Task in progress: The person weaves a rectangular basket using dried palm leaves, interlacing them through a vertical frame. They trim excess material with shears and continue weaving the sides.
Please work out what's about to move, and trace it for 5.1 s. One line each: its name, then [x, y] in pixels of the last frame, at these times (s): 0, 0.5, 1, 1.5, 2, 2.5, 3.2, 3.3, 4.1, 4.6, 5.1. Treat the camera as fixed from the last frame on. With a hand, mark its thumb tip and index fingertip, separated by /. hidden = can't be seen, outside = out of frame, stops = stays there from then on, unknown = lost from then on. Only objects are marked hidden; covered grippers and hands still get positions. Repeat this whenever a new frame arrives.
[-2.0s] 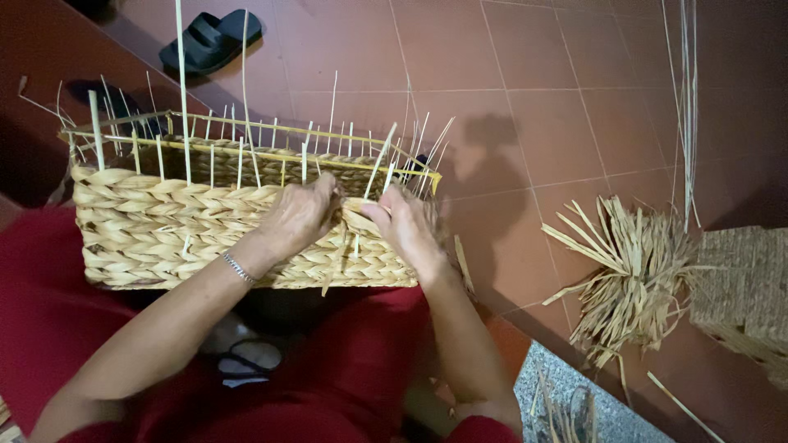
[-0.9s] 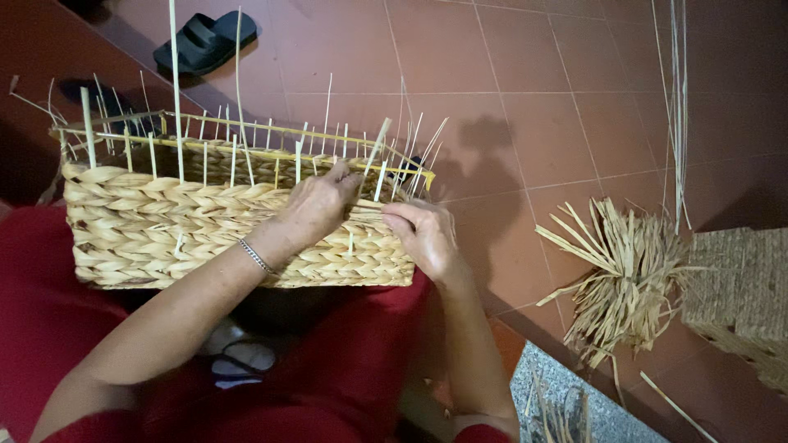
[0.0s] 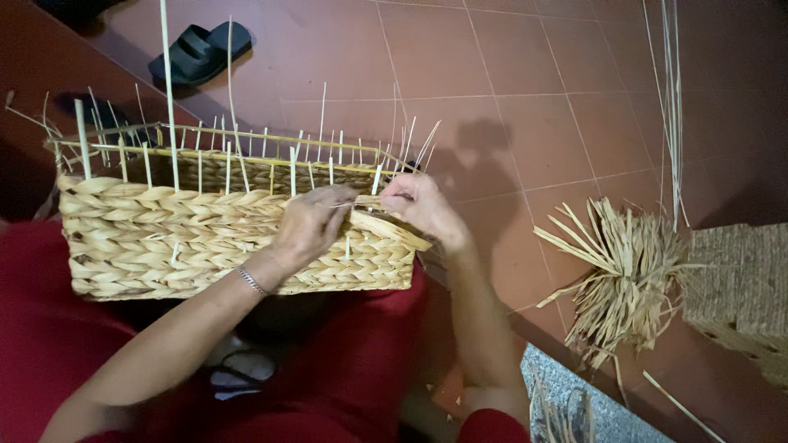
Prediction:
dried palm leaf weaving strands: [376, 219] [368, 223] [367, 222] [368, 225] [377, 223] [386, 208] [394, 203] [388, 201] [392, 214] [405, 213] [405, 220]
left hand: [348, 202]/[357, 194] [350, 227]/[342, 220] [347, 212]/[350, 207] [344, 206]/[347, 208] [351, 200]/[352, 208] [339, 184]/[346, 185] [371, 222]/[385, 196] [381, 225]/[385, 210] [365, 207]/[363, 204] [376, 199]/[377, 184] [373, 222]/[399, 199]
right hand: [381, 202]/[381, 201] [362, 201]/[379, 202] [378, 205]/[385, 207] [386, 216]/[389, 218] [392, 233]/[398, 233] [406, 203]/[426, 210] [407, 191]/[422, 197] [403, 190]/[414, 195] [402, 216]/[430, 222] [408, 231]/[425, 209] [407, 245]/[413, 223]

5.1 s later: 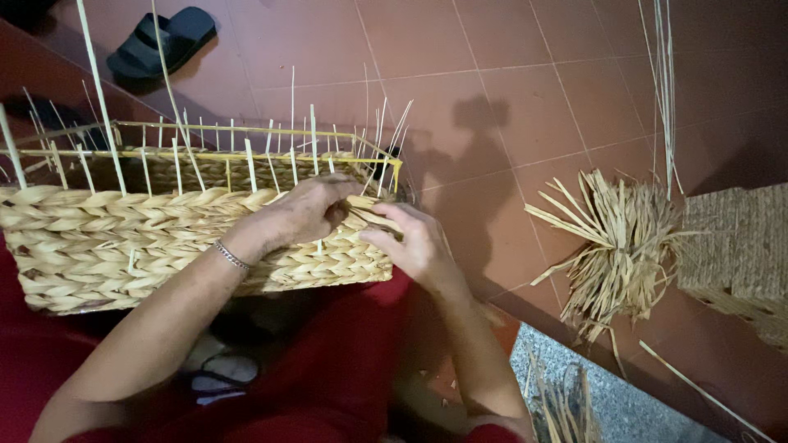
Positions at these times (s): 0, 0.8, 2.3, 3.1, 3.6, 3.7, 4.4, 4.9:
rectangular woven basket: [192, 220] [188, 220] [202, 224] [202, 224] [201, 225] [201, 225] [204, 225] [209, 224]
dried palm leaf weaving strands: [369, 209] [370, 209] [390, 208] [398, 198] [393, 210] [392, 211] [406, 215] [403, 152]
left hand: [336, 214]/[363, 187] [356, 201]/[356, 188] [365, 221]/[387, 195] [380, 207]/[379, 197] [372, 201]/[362, 192] [373, 192]/[365, 185] [372, 213]/[390, 189] [391, 190]/[383, 177]
right hand: [371, 236]/[377, 212] [369, 193]/[386, 189] [415, 207]/[418, 205] [401, 201]/[405, 192] [398, 198]/[409, 207] [402, 202]/[408, 211] [433, 229]/[431, 213] [422, 184]/[419, 175]

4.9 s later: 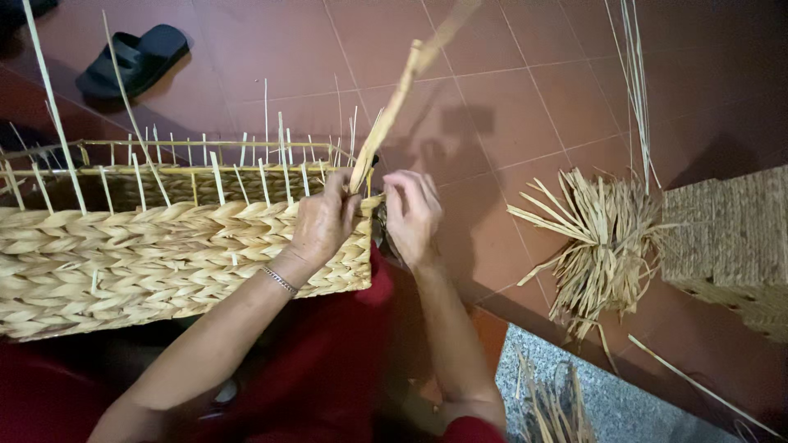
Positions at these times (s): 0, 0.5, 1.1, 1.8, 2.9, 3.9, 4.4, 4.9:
rectangular woven basket: [169, 236] [169, 233] [167, 238] [168, 237] [152, 230] [151, 220] stops
dried palm leaf weaving strands: [372, 150] [367, 163] [372, 179] [406, 203] [382, 196] stops
left hand: [361, 191]/[352, 177] [370, 215]/[363, 198] [276, 309]/[311, 285] outside outside outside outside outside
right hand: [392, 182]/[388, 172] [369, 176]/[372, 170] [398, 181]/[403, 174] [457, 191]/[448, 189] [279, 150]/[288, 150] [183, 138]/[181, 112] [162, 148]/[172, 146] [172, 137]/[186, 143]

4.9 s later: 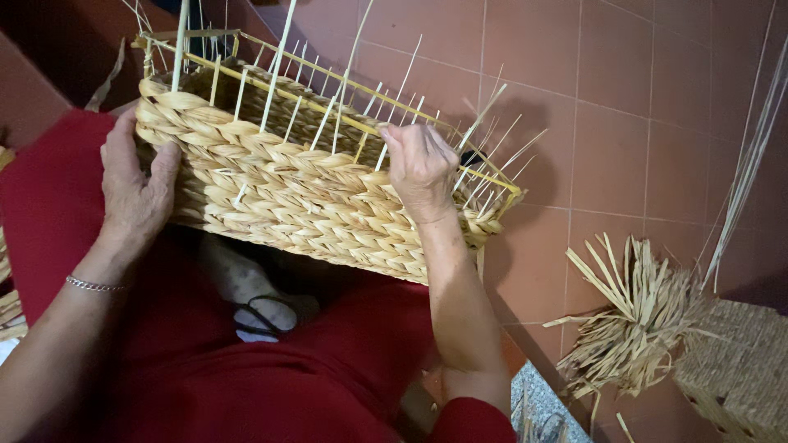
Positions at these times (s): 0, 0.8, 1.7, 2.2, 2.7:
rectangular woven basket: [313, 174] [318, 164] [314, 159] [301, 155] [302, 156]
long thick pale stick: [284, 34] [284, 34] [284, 34] [284, 34] outside
thin curved pale stick: [357, 41] [357, 41] [357, 41] outside hidden
left hand: [176, 142]/[145, 104] [171, 134]/[130, 89] [162, 130]/[127, 83] [153, 131]/[116, 79] [162, 141]/[126, 93]
right hand: [387, 128]/[399, 140] [334, 116]/[347, 83] [338, 90]/[361, 63] [256, 74]/[267, 55] [271, 62]/[281, 65]

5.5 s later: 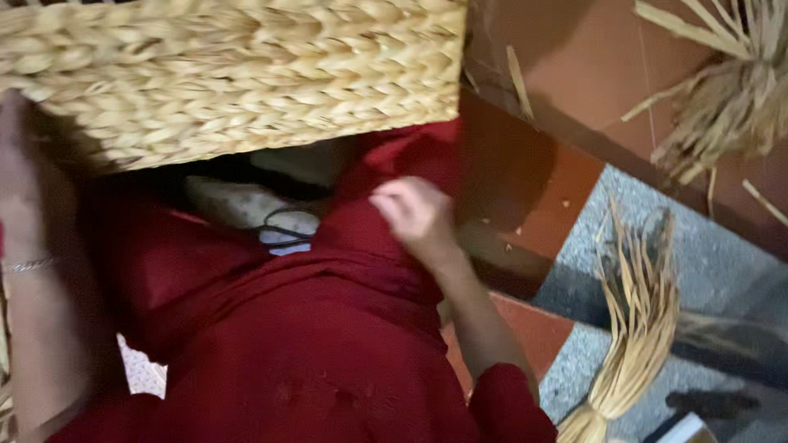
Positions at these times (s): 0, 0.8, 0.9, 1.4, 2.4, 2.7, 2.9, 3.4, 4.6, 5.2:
rectangular woven basket: [228, 62] [229, 24] [228, 21] outside stops
metal shears: [283, 231] [249, 201] [253, 191] [271, 140] outside outside outside outside outside outside
left hand: [8, 59]/outside outside outside [122, 94]/[145, 55] outside outside outside outside outside outside
right hand: [376, 201]/[382, 197] [255, 202]/[252, 176] [270, 194]/[267, 173] [313, 163]/[313, 136] [299, 1]/outside outside outside outside outside outside

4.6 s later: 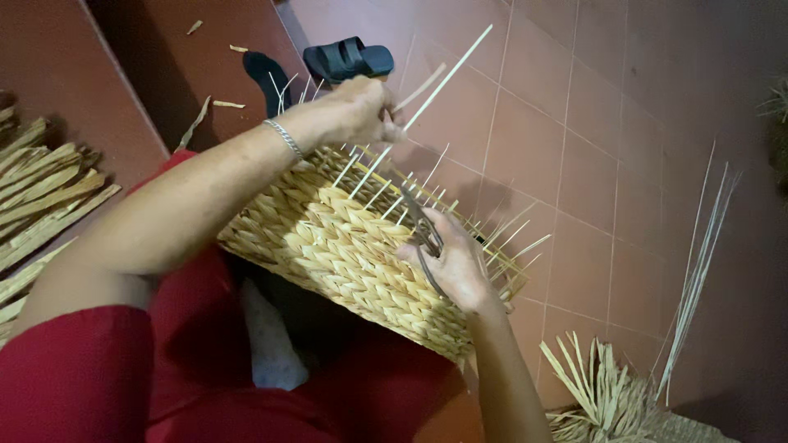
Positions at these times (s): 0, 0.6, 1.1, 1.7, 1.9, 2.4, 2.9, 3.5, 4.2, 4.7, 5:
metal shears: [424, 230] [406, 202] [400, 196] [421, 214] [443, 234] [400, 296] [390, 291] [389, 282] [421, 308] [482, 394] [489, 406]
long thick pale stick: [441, 86] [428, 71] [433, 75] [370, 59] [278, 72] [310, 190] [353, 201] [350, 209] [323, 269] [322, 319] [343, 339]
thin curved pale stick: [415, 94] [405, 91] [404, 92] [338, 43] [225, 58] [279, 233] [332, 237] [326, 222] [311, 283] [301, 308] [332, 335]
left hand: [402, 138]/[391, 132] [385, 130]/[387, 132] [396, 138]/[385, 135] [381, 84]/[368, 88] [294, 90]/[290, 95] [313, 245]/[314, 246] [362, 240]/[356, 248] [363, 244]/[362, 250] [336, 293]/[333, 298] [313, 322]/[312, 318] [326, 337]/[333, 327]
right hand: [398, 251]/[420, 211] [381, 216]/[416, 188] [377, 209]/[414, 186] [399, 218]/[414, 210] [442, 235]/[423, 221] [401, 306]/[390, 292] [398, 287]/[375, 284] [397, 279]/[372, 277] [428, 312]/[397, 288] [494, 401]/[467, 367] [490, 404]/[477, 380]

